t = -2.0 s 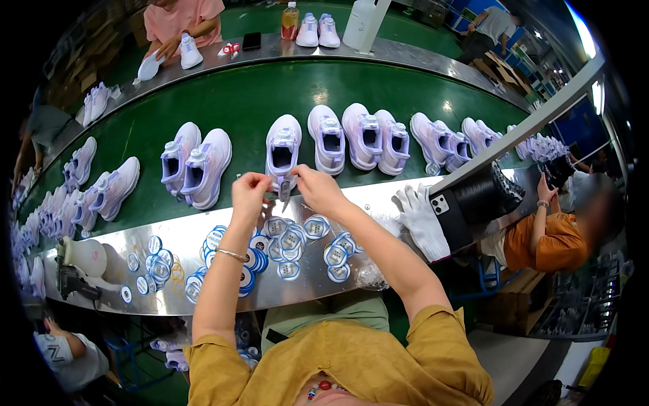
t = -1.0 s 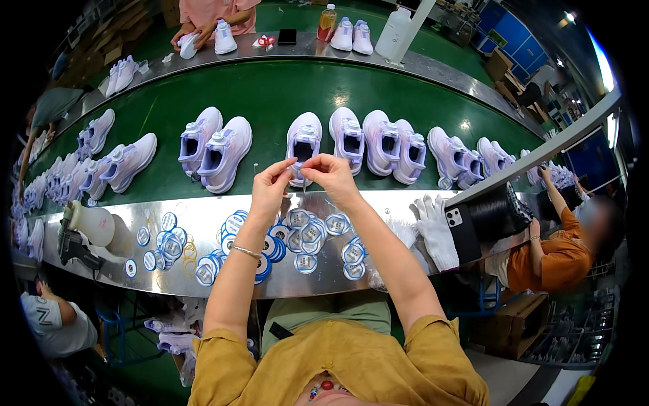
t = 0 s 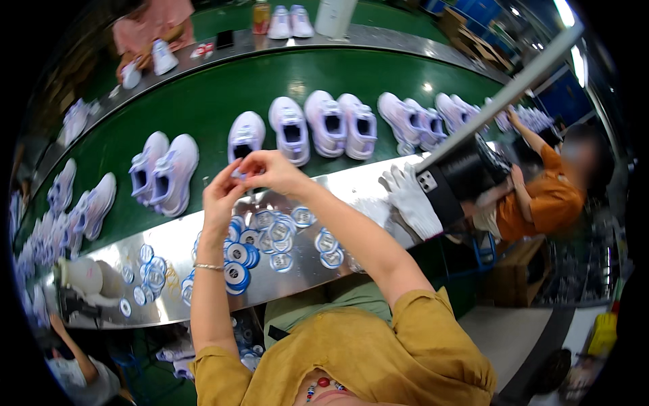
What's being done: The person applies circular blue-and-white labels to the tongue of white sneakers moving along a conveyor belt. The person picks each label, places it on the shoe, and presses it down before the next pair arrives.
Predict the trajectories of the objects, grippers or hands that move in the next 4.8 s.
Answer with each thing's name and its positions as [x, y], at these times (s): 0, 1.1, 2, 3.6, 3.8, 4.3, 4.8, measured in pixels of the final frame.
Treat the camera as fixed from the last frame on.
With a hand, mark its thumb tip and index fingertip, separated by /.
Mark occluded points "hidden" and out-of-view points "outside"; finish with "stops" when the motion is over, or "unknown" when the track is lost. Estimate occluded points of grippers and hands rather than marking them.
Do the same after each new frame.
white and lavender sneaker: [245, 139] [228, 148] stops
round blue-and-silver tag: hidden hidden hidden [311, 233] [305, 231] [298, 230] [301, 267]
left hand: [246, 185]/[241, 160] [375, 232]/[378, 215] [346, 234]/[342, 219] [302, 229]/[298, 225] [301, 229]/[296, 224] [303, 238]/[301, 233] [292, 259]/[293, 260]
right hand: [244, 186]/[242, 174] [372, 181]/[374, 182] [396, 169]/[393, 172] [327, 229]/[329, 228] [320, 225]/[323, 223] [311, 229]/[314, 227] [304, 258]/[301, 256]

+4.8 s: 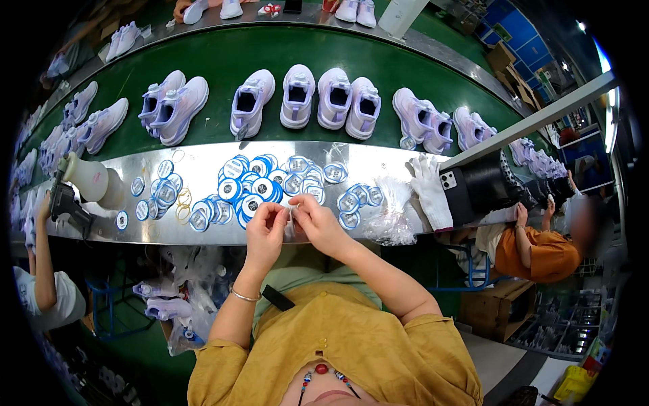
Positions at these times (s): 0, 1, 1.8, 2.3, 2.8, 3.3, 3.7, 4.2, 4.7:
white and lavender sneaker: [334, 97] [334, 97] [334, 97] [334, 97] [334, 97] [334, 97] [314, 97] [319, 92] [321, 92]
round blue-and-silver tag: [291, 220] [286, 226] [283, 211] [288, 195] hidden hidden hidden hidden [327, 125]
round blue-and-white tag: [251, 206] [243, 197] [257, 193] [287, 192] hidden hidden hidden hidden [329, 122]
left hand: [285, 210]/[285, 212] [247, 196]/[242, 196] [258, 191]/[255, 191] [287, 182]/[288, 178] [316, 135]/[316, 132] [314, 116]/[312, 117] [314, 117]/[314, 118] [328, 110]/[330, 110] [321, 109]/[323, 110]
right hand: [296, 211]/[293, 210] [283, 217]/[287, 219] [278, 196]/[284, 201] [298, 183]/[299, 182] [327, 149]/[326, 152] [333, 127]/[335, 127] [326, 125]/[325, 123] [335, 108]/[331, 104] [332, 106]/[331, 108]

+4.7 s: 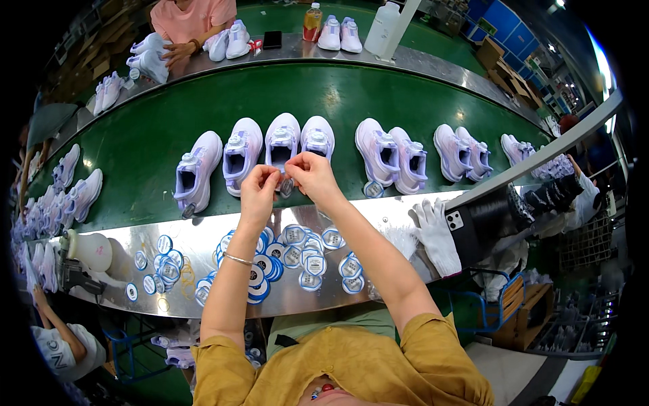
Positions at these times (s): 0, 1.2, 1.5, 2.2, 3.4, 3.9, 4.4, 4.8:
white and lavender sneaker: [283, 143] [269, 142] [263, 140] [237, 141] stops
round blue-and-silver tag: [287, 188] hidden hidden [233, 179] stops
left hand: [277, 172]/[280, 173] [267, 182]/[265, 162] [265, 182]/[261, 164] [254, 184]/[251, 185] [418, 274]/[421, 257] [348, 243]/[347, 232] [350, 235]/[343, 231] [352, 243]/[350, 245]
right hand: [288, 167]/[288, 169] [270, 175]/[268, 167] [266, 179]/[266, 170] [397, 211]/[403, 213] [458, 211]/[456, 210] [383, 248]/[385, 248] [382, 248]/[382, 247] [359, 239]/[357, 238]

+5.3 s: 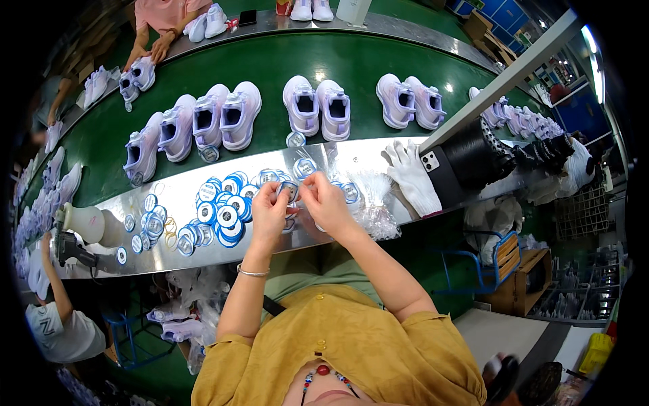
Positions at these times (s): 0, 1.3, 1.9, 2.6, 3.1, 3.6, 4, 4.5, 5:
white and lavender sneaker: [396, 100] [396, 100] [396, 100] [396, 100] [396, 100] [396, 100] [370, 98] stops
round blue-and-silver tag: [287, 191] [281, 245] [282, 231] [271, 225] [261, 220] [348, 161] [353, 151] [359, 139] [364, 129]
round blue-and-white tag: hidden [226, 216] [225, 216] [230, 212] [258, 220] [346, 161] [352, 150] [358, 139] [364, 128]
left hand: [288, 189]/[288, 187] [273, 232]/[275, 233] [224, 217]/[212, 205] [228, 212]/[229, 211] [256, 208]/[257, 201] [343, 150]/[345, 147] [373, 116]/[374, 109] [359, 125]/[357, 126] [359, 114]/[362, 114]
right hand: [302, 188]/[307, 187] [280, 237]/[282, 242] [279, 225]/[282, 228] [247, 212]/[254, 217] [269, 214]/[268, 209] [357, 157]/[352, 157] [393, 131]/[393, 132] [373, 130]/[372, 132] [382, 120]/[379, 117]

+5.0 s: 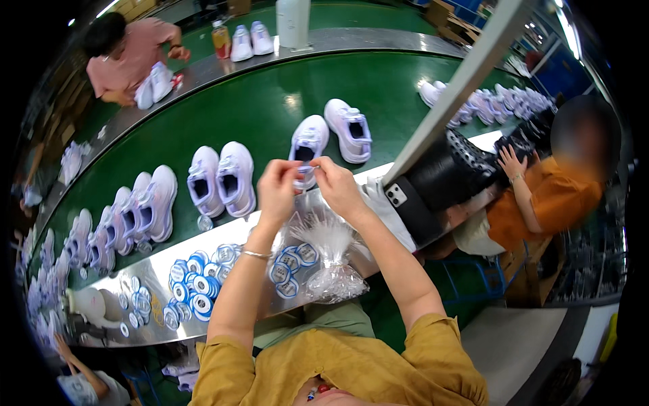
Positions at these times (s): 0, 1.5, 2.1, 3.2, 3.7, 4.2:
white and lavender sneaker: [307, 147] [307, 149] [302, 151] [293, 155] [292, 154] [283, 159]
left hand: [294, 168]/[298, 167] [301, 173]/[301, 156] [298, 176]/[294, 159] [288, 182]/[286, 168] [286, 181]/[282, 167] [296, 254]/[294, 243]
right hand: [320, 170]/[318, 165] [306, 170]/[307, 164] [306, 171]/[307, 166] [291, 182]/[289, 171] [291, 181]/[291, 171] [331, 206]/[331, 200]

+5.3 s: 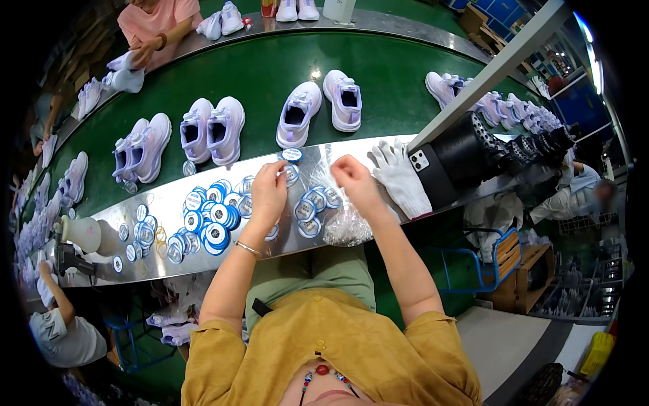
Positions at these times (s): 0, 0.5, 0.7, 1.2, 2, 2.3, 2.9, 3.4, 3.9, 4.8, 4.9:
round blue-and-silver tag: hidden [291, 177] [283, 176] [265, 191] [257, 202] [253, 186] [286, 205] [292, 202] [278, 228] [256, 236] [255, 236]
left hand: [285, 176]/[287, 167] [294, 179]/[283, 167] [287, 179]/[278, 172] [269, 192]/[264, 190] [260, 195]/[259, 199] [255, 191]/[252, 180] [289, 199]/[290, 196] [292, 196]/[296, 196] [275, 219]/[277, 218] [217, 217]/[212, 219] [216, 218]/[211, 221]
right hand: [331, 171]/[334, 170] [351, 186]/[355, 173] [346, 176]/[352, 164] [319, 196]/[326, 186] [282, 183]/[284, 184] [290, 197]/[290, 198] [303, 198]/[308, 195] [306, 196]/[310, 197] [283, 222]/[283, 220] [250, 229]/[255, 231] [249, 228]/[254, 230]

